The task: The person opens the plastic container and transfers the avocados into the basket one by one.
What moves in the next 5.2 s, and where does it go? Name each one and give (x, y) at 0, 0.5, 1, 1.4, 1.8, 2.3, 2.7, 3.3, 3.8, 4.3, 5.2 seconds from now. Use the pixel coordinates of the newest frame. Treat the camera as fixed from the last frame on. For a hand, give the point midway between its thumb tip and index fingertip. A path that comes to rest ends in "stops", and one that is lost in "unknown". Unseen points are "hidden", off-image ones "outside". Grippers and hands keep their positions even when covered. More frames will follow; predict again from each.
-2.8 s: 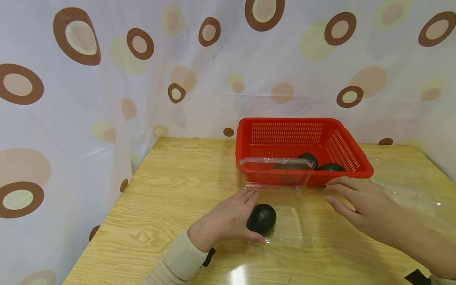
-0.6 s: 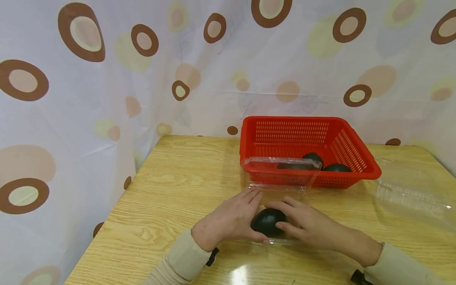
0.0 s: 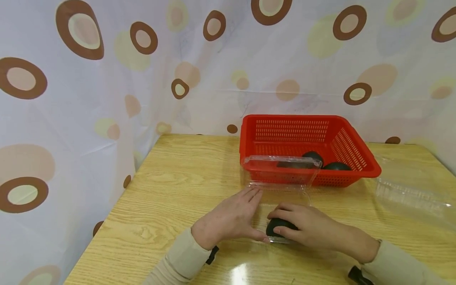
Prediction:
dark green avocado: (281, 227) (279, 226) (276, 222) (277, 221) (279, 219) (283, 216) (289, 213) (298, 212) (314, 214) (331, 207) (345, 174)
right hand: (274, 222) (271, 222) (267, 222) (269, 220) (271, 218) (274, 215) (279, 212) (285, 208) (298, 211) (315, 203) (331, 171)

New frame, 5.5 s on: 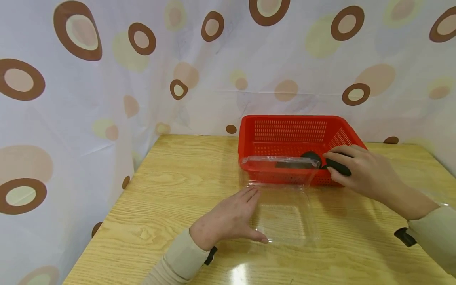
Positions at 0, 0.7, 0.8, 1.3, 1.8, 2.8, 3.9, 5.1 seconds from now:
dark green avocado: (340, 166) (331, 154) (331, 154) (331, 148) (333, 146) (327, 153) (331, 152) (331, 152)
right hand: (328, 165) (320, 154) (320, 154) (321, 154) (324, 148) (327, 149) (339, 163) (314, 205)

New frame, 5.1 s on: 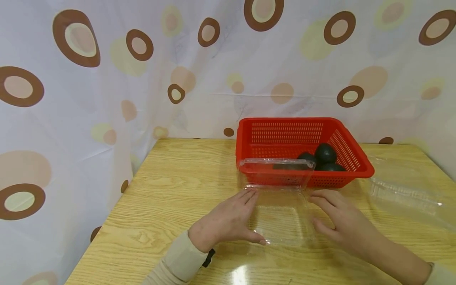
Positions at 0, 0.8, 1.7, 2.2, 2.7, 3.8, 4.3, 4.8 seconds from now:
clear plastic clamshell container: (277, 204) (275, 204) (265, 204) (252, 203) (238, 202) (207, 200) (202, 200) (201, 197)
right hand: (309, 206) (285, 214) (275, 213) (264, 214) (251, 212) (222, 210) (217, 207) (214, 205)

